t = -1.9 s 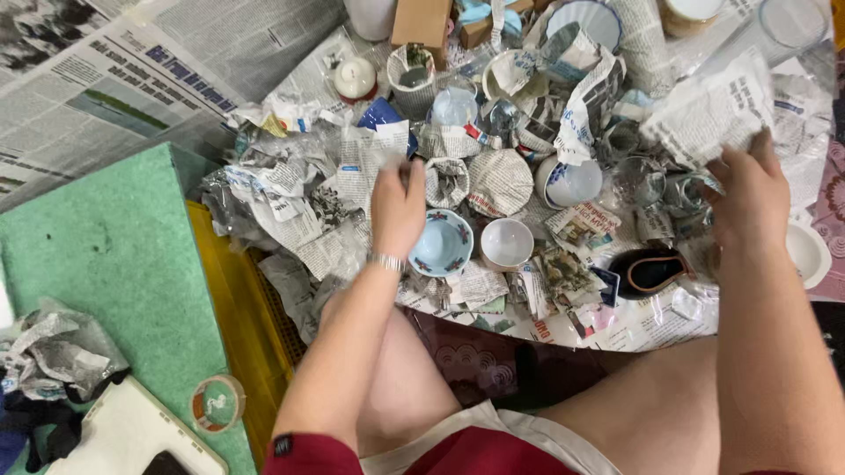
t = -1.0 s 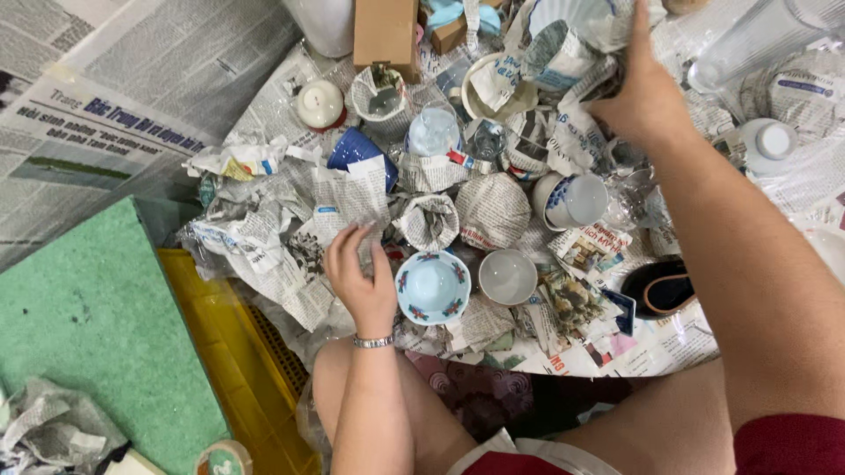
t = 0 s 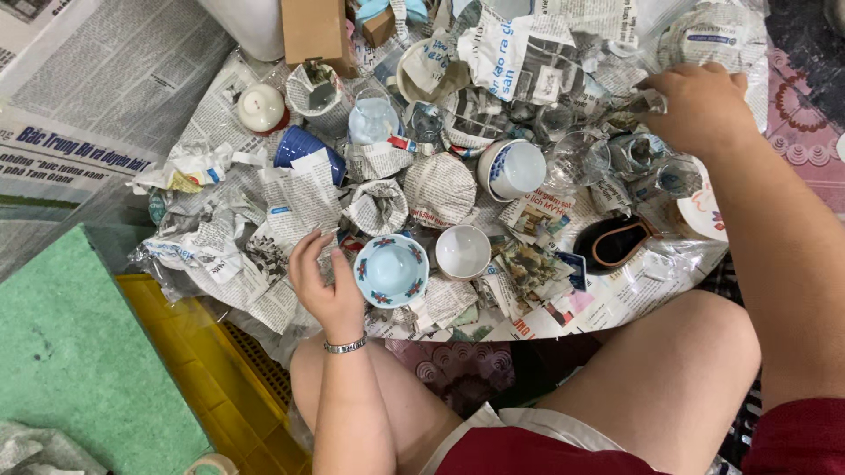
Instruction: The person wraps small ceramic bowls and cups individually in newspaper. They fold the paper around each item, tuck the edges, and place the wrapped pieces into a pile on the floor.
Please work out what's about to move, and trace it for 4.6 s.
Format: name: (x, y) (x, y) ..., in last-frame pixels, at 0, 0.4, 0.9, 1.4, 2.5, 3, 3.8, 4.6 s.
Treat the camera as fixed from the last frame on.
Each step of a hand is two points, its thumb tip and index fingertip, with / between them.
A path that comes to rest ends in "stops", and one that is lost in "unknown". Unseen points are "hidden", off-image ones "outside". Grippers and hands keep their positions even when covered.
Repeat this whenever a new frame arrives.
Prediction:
small folded newspaper scrap: (445, 303) (445, 303) (445, 303) (445, 303) (459, 300) (457, 312) (514, 148) (480, 170)
newspaper sheet with green picture: (496, 294) (496, 294) (496, 294) (496, 294) (496, 294) (496, 294) (519, 325) (505, 326)
left hand: (337, 250)/(330, 237) (333, 250)/(328, 238) (332, 247)/(327, 235) (331, 244)/(328, 233) (474, 334)/(448, 296) (471, 329)/(467, 322) (531, 169)/(522, 149) (489, 345)/(488, 345)
right hand: (640, 119)/(649, 81) (620, 121)/(642, 112) (626, 99)/(627, 87) (600, 63)/(609, 54) (538, 312)/(533, 278) (522, 366)/(527, 323) (532, 326)/(528, 316) (528, 360)/(557, 305)

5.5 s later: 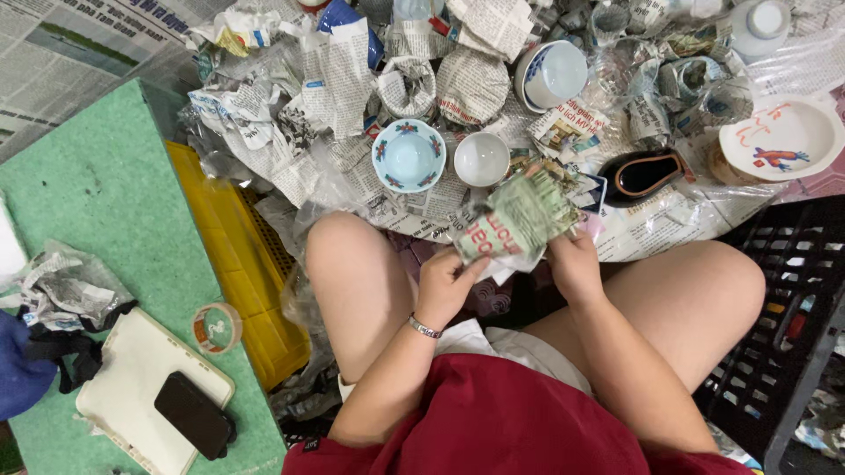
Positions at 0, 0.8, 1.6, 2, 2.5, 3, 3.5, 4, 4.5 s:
newspaper sheet with green picture: (515, 222) (519, 246) (487, 271) (487, 230) (373, 276) (362, 277) (357, 249) (360, 242) (363, 242)
white cup with blue pattern: (554, 73) (554, 73) (554, 73) (554, 73) (554, 73) (554, 73) (557, 73) (610, 128) (623, 129)
left hand: (489, 260)/(477, 239) (520, 281)/(510, 244) (383, 213)/(416, 208) (477, 277)/(476, 255) (425, 315)/(402, 263) (391, 285)/(391, 260) (418, 297)/(394, 255) (419, 294)/(390, 252) (410, 291)/(391, 251)
right hand: (549, 227)/(543, 230) (552, 223)/(549, 242) (523, 251)/(516, 238) (557, 217)/(548, 240) (436, 252)/(434, 260) (511, 164)/(515, 141) (541, 101)/(553, 97) (608, 162)/(613, 147) (624, 162)/(623, 154)

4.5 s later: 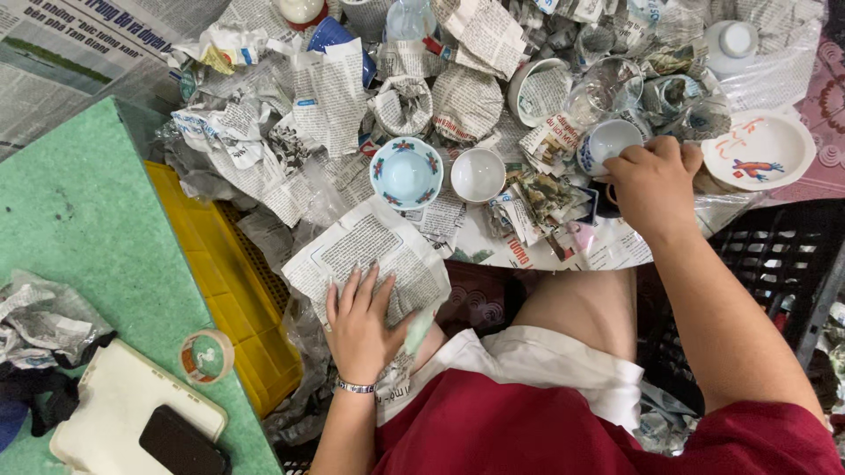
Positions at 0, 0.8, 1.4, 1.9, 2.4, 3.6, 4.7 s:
newspaper sheet with green picture: (370, 270) (374, 267) (377, 271) (378, 285) (370, 279) (364, 307) (357, 309)
white cup with blue pattern: (610, 146) (593, 146) stops
white bowl with teal center: (540, 91) (535, 89) (521, 112) (431, 205) (338, 342) (327, 343) (300, 340)
left hand: (412, 314)/(390, 275) (418, 314)/(393, 278) (416, 320)/(395, 281) (420, 327)/(363, 277) (405, 336)/(365, 302) (396, 338)/(344, 289) (369, 317)/(362, 311)
right hand: (613, 178)/(612, 171) (514, 116)/(527, 104) (537, 99)/(543, 104) (506, 205)/(500, 202) (427, 325)/(404, 316) (410, 346)/(391, 322) (407, 328)/(392, 310)

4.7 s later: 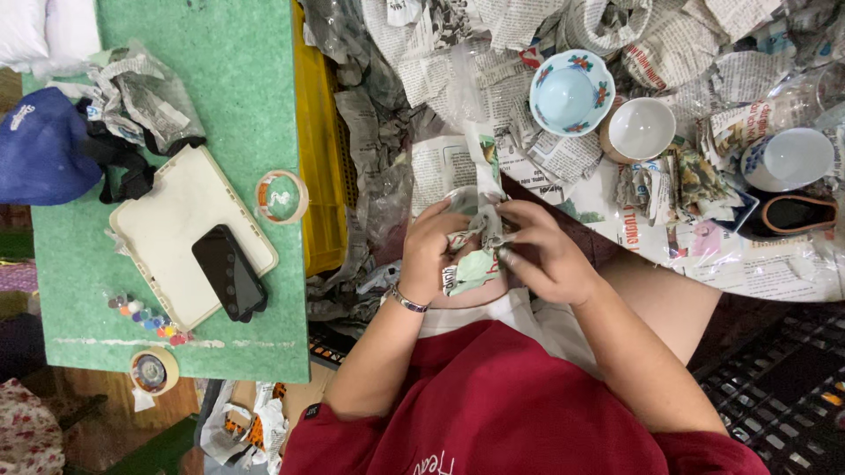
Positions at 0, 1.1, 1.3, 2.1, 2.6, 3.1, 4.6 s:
newspaper sheet with green picture: (465, 218) (457, 194) (456, 195) (500, 249) (532, 256) (545, 256) (543, 269)
left hand: (471, 232)/(467, 223) (467, 258)/(468, 250) (460, 261)/(456, 254) (451, 262)/(493, 214) (493, 243)/(494, 247) (504, 232)/(516, 219) (525, 236)/(549, 221)
right hand: (506, 260)/(504, 234) (490, 275)/(480, 249) (485, 272)/(480, 244) (540, 286)/(533, 278) (564, 259)/(566, 219) (546, 263)/(564, 245) (573, 252)/(570, 259)

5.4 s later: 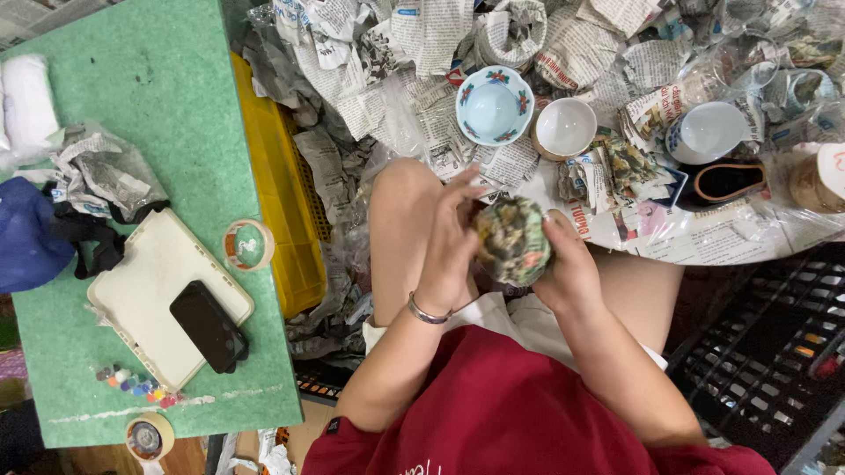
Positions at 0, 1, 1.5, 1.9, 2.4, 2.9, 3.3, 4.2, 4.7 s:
newspaper sheet with green picture: (511, 241) (509, 233) (531, 234) (534, 250) (535, 251) (558, 248) (575, 258) (542, 268) (541, 266)
left hand: (487, 235)/(483, 191) (525, 259)/(490, 198) (540, 256)/(504, 200) (543, 282)/(535, 241) (527, 277)/(529, 238) (567, 312)/(539, 237) (573, 275)/(583, 249) (537, 226)/(561, 234) (521, 224)/(560, 214)
right hand: (549, 222)/(528, 211) (552, 218)/(533, 206) (566, 219)/(547, 190) (566, 229)/(543, 211) (551, 255)/(546, 216) (608, 232)/(581, 201) (615, 223)/(570, 211) (531, 325)/(550, 280) (533, 303)/(538, 291)

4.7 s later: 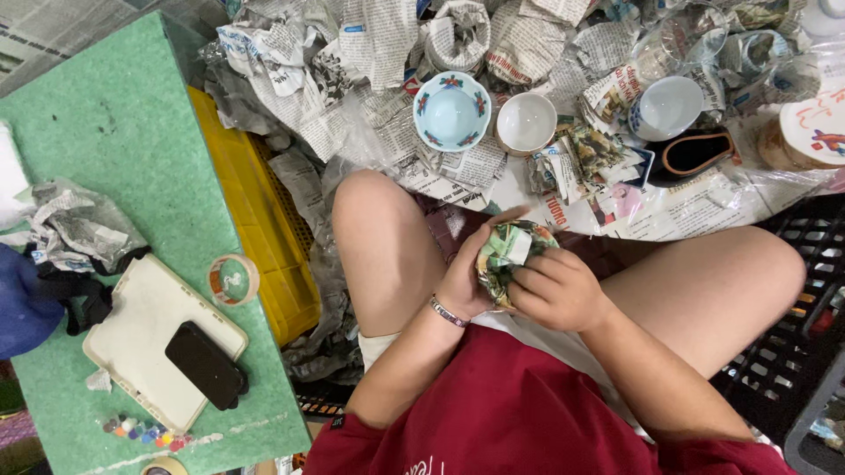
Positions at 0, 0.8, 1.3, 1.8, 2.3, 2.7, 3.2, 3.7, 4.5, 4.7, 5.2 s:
newspaper sheet with green picture: (512, 261) (517, 272) (514, 252) (516, 260) (509, 260) (495, 252) (509, 245) (519, 227) (592, 38) (596, 32) (597, 53)
left hand: (485, 224)/(523, 207) (508, 242)/(532, 230) (492, 224)/(522, 210) (521, 249)/(535, 233) (483, 221)/(518, 216) (475, 216)/(506, 210) (488, 212)/(516, 210) (478, 190)/(502, 167) (411, 176)/(446, 163) (420, 174)/(454, 165) (492, 206)/(497, 195)
right hand: (510, 299)/(513, 286) (499, 329)/(514, 288) (502, 307)/(517, 292) (492, 315)/(526, 294) (503, 326)/(495, 248) (485, 287)/(473, 227) (497, 279)/(496, 223) (517, 254)/(513, 202) (555, 78)/(578, 26) (550, 80)/(573, 31) (575, 171)/(602, 119)

